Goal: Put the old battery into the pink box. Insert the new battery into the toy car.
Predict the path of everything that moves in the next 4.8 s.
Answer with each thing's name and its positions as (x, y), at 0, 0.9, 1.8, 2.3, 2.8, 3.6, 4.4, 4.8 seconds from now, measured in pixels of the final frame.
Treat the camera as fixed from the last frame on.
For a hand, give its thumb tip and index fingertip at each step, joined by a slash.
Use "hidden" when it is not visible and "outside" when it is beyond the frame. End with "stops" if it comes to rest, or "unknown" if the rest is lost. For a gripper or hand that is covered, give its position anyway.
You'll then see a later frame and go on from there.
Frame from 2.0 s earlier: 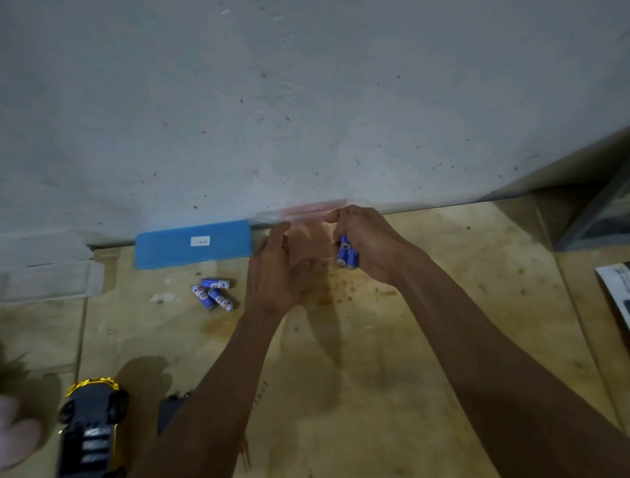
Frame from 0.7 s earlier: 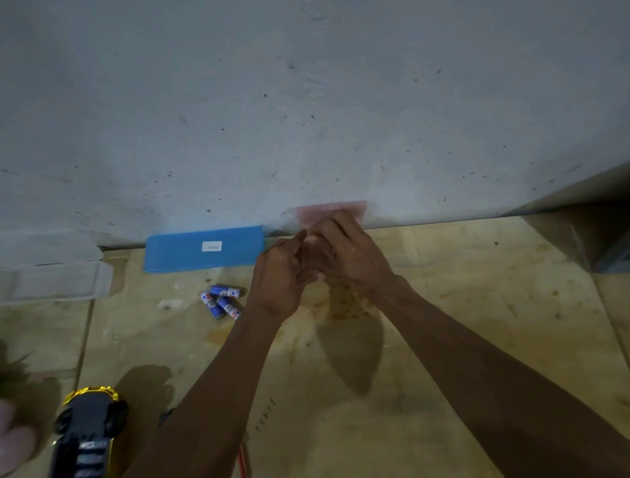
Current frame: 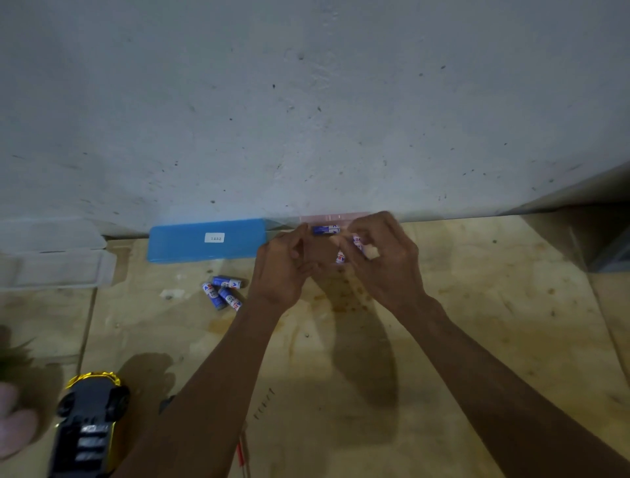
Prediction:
bunch of old blue batteries: (346, 246) (333, 232) stops
black and yellow toy car: (90, 430) (90, 430) (90, 430) (99, 426) (99, 419) (83, 431) outside outside
blue AA battery: (227, 282) (227, 282) (227, 282) (214, 291) (214, 286) (148, 363) outside outside
blue AA battery: (214, 296) (214, 296) (214, 296) hidden hidden (118, 415) outside outside
blue AA battery: (230, 299) (230, 299) (230, 299) hidden hidden (121, 444) outside outside
left hand: (320, 261)/(308, 219) (316, 253)/(311, 233) (120, 400)/(111, 347) (118, 475)/(75, 390) (117, 464)/(72, 382) outside/(60, 395) outside outside
right hand: (343, 236)/(354, 228) (343, 257)/(345, 246) (238, 375)/(237, 335) (194, 311)/(208, 282) (195, 291)/(214, 281) (121, 364)/(95, 377) outside outside

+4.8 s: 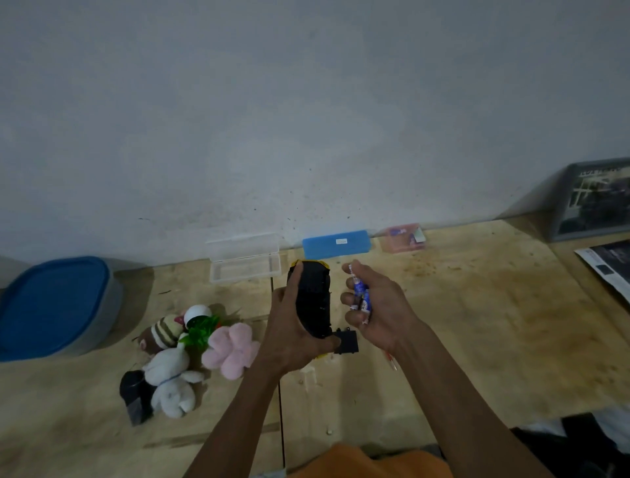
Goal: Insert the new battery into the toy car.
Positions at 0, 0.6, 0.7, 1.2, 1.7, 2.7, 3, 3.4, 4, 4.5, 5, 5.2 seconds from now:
black and yellow toy car: (313, 300) (312, 277) (312, 276) (310, 289) (312, 296) (305, 304) (303, 302) (303, 303) (302, 308) (300, 303) (289, 308) (290, 312)
blue AA battery: (357, 279) (325, 255) (318, 256) (316, 274) (308, 283) (303, 292) (300, 290) (296, 290) (292, 289) (288, 288) (286, 294) (287, 299)
blue AA battery: (362, 294) (355, 261) (351, 261) (356, 280) (357, 282) (330, 286) (323, 277) (312, 287) (291, 302) (288, 298) (287, 303) (288, 307)
blue AA battery: (365, 309) hidden hidden hidden hidden hidden hidden hidden hidden hidden (343, 308) (322, 303)
left hand: (343, 342)/(315, 262) (344, 314)/(298, 235) (344, 314)/(299, 231) (335, 332)/(305, 246) (336, 344)/(305, 255) (333, 347)/(298, 262) (333, 345)/(295, 261) (332, 350)/(295, 259) (328, 354)/(297, 261) (315, 347)/(293, 262) (313, 347)/(282, 267) (316, 353)/(280, 272)
right hand: (351, 264)/(341, 271) (327, 250)/(335, 246) (320, 251)/(328, 248) (318, 272)/(327, 261) (318, 281)/(323, 279) (328, 270)/(330, 271) (319, 279)/(313, 266) (304, 298)/(304, 279) (288, 306)/(281, 297) (290, 297)/(288, 291) (328, 278)/(317, 274) (318, 298)/(320, 273)

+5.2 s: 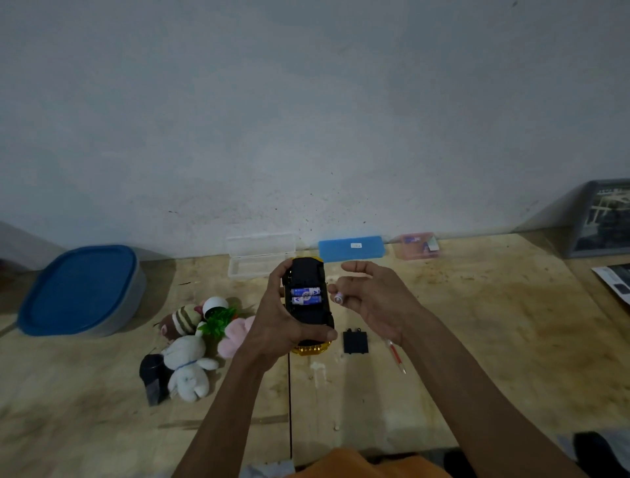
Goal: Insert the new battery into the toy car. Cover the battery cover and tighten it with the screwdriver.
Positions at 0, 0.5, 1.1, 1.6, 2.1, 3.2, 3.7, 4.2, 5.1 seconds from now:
black and yellow toy car: (308, 305) (313, 305) (314, 310) (316, 312) (315, 323) (307, 350) (306, 350) (325, 316) (328, 324)
blue AA battery: (305, 292) (311, 292) (311, 297) (313, 300) (308, 310) (304, 340) (303, 338) hidden hidden
blue AA battery: (306, 300) (312, 301) (309, 306) (313, 309) (307, 319) (306, 347) (304, 346) hidden hidden
blue AA battery: (339, 297) (340, 279) (311, 315) (310, 320) (313, 328) (308, 354) (306, 353) (324, 324) hidden
black battery cover: (355, 342) (355, 342) (355, 342) (355, 342) hidden (354, 343) (359, 331) (325, 306) (324, 313)
left hand: (331, 343)/(301, 266) (337, 345)/(309, 266) (332, 358)/(308, 270) (337, 361)/(307, 270) (334, 369)/(307, 283) (336, 378)/(292, 320) (332, 382)/(295, 318) (341, 361)/(317, 275) (352, 373)/(319, 275)
right hand: (336, 291)/(338, 268) (335, 285)/(334, 268) (317, 314)/(321, 305) (314, 310)/(321, 282) (314, 314)/(314, 301) (352, 345)/(365, 334) (367, 319)/(365, 322) (334, 287)/(334, 285) (334, 295)/(333, 291)

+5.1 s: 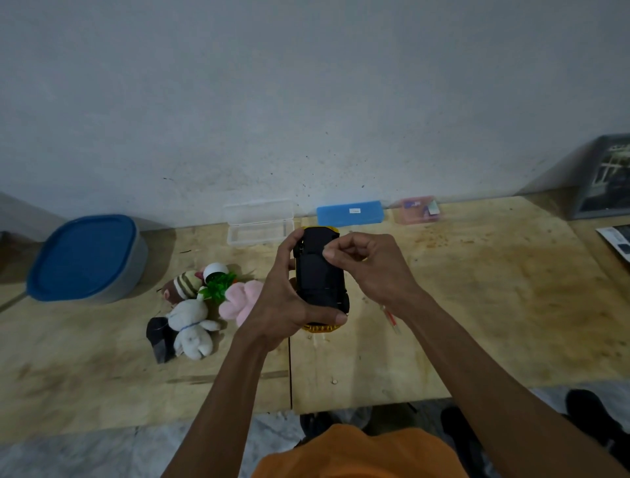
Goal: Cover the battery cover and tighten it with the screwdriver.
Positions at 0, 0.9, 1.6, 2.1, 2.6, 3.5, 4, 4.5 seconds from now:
black and yellow toy car: (320, 279) (316, 274) (314, 265) (311, 265) (311, 263) (311, 267) (307, 266) (312, 267)
black battery cover: (317, 269) (315, 265) (313, 258) (310, 259) (309, 256) (309, 260) (306, 259) (312, 263)
left hand: (344, 324)/(312, 232) (333, 319)/(309, 232) (332, 312)/(308, 220) (327, 311)/(308, 221) (328, 309)/(304, 221) (328, 310)/(306, 226) (327, 309)/(304, 222) (307, 254)/(298, 220)
right hand: (326, 251)/(326, 248) (315, 264)/(314, 248) (301, 266)/(312, 242) (301, 267)/(308, 246) (305, 255)/(309, 237) (304, 253)/(306, 244) (304, 256)/(302, 243) (318, 247)/(338, 223)

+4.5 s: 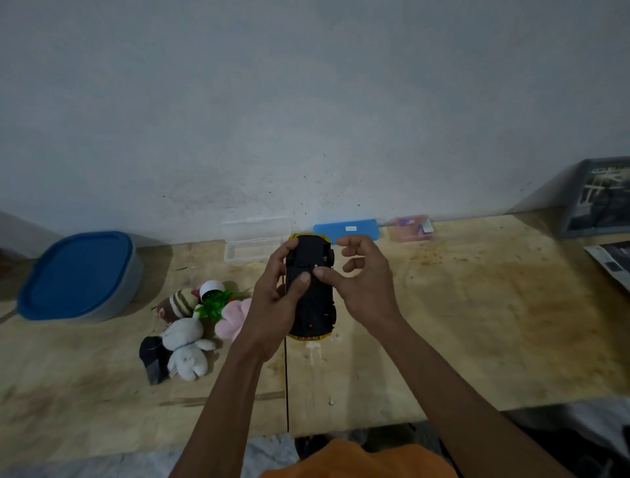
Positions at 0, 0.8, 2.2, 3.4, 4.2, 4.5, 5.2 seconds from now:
black and yellow toy car: (311, 287) (338, 319) (314, 283) (312, 278) (318, 279) (321, 281) (322, 285)
black battery cover: (311, 284) (338, 317) (315, 279) (314, 274) (320, 275) (323, 277) (324, 281)
red and clear screwdriver: hidden (380, 313) (347, 230) (333, 216) (347, 215) (352, 223) (355, 231)
left hand: (306, 274)/(298, 240) (335, 308)/(329, 285) (308, 269)/(300, 235) (309, 264)/(302, 231) (314, 264)/(306, 230) (316, 266)/(308, 233) (315, 270)/(306, 236)
right hand: (317, 267)/(336, 243) (374, 301)/(379, 306) (346, 228)/(365, 186) (333, 211)/(340, 172) (348, 206)/(359, 175) (351, 212)/(362, 180) (357, 217)/(369, 187)

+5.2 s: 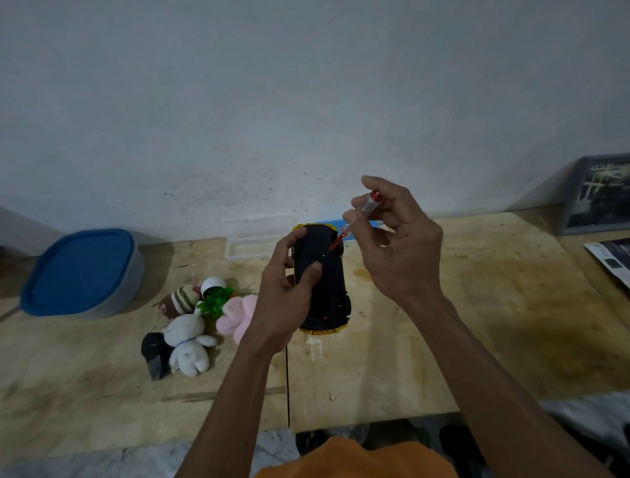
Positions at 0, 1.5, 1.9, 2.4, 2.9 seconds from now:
black and yellow toy car: (322, 279) (318, 255) (315, 257) (319, 264) (316, 266)
black battery cover: (324, 275) (319, 251) (317, 254) (321, 260) (318, 262)
red and clear screwdriver: (354, 222) (347, 198) (349, 204) (351, 209) (350, 212)
left hand: (315, 264)/(306, 230) (315, 241)/(304, 204) (310, 244)/(301, 206) (314, 250)/(305, 214) (314, 251)/(303, 214)
right hand: (356, 210)/(368, 180) (351, 191)/(363, 152) (349, 199)/(364, 163) (351, 198)/(365, 162) (353, 204)/(363, 166)

